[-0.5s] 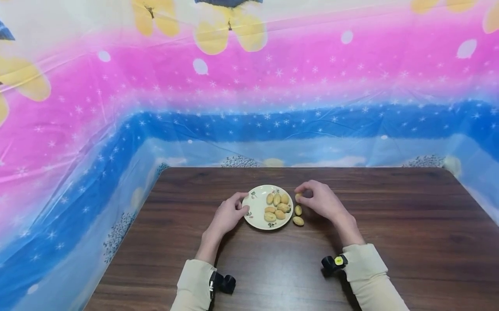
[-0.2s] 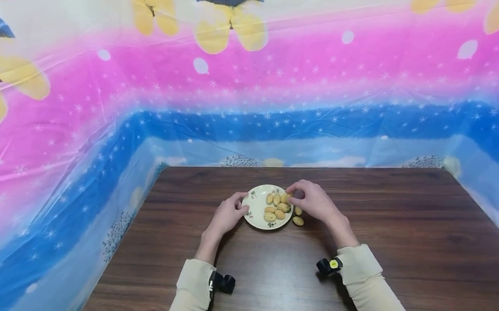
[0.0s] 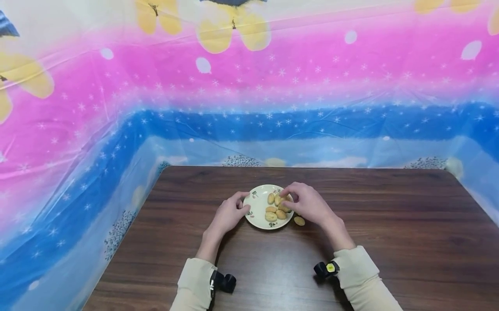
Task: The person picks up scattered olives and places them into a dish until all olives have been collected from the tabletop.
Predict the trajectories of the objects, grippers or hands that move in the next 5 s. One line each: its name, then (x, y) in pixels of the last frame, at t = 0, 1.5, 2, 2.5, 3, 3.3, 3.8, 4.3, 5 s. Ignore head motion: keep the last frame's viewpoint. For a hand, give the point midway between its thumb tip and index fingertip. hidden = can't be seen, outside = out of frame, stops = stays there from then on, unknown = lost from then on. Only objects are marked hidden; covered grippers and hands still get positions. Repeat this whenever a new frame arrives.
yellow olive: (282, 199) (262, 218) stops
yellow olive: (300, 210) (300, 210) (300, 210) (300, 210) (298, 210) (300, 208) (296, 203) (272, 200) (261, 208)
right hand: (274, 198) (275, 199) (288, 200) (291, 203) (290, 205) (291, 204) (288, 199) (265, 198) (254, 205)

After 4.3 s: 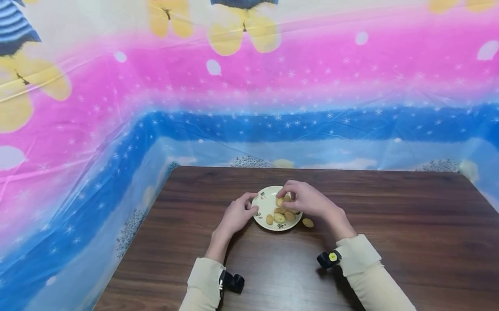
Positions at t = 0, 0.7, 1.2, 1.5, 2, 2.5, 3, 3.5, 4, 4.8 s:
yellow olive: (280, 201) (269, 209) stops
yellow olive: (308, 223) (308, 223) (308, 223) (308, 223) (308, 223) (308, 223) (306, 223) (305, 215) (292, 206) (275, 197)
right hand: (274, 199) (262, 205) (266, 203) (276, 203) (291, 209) (297, 216) (298, 219) (296, 213) (283, 204) (267, 196)

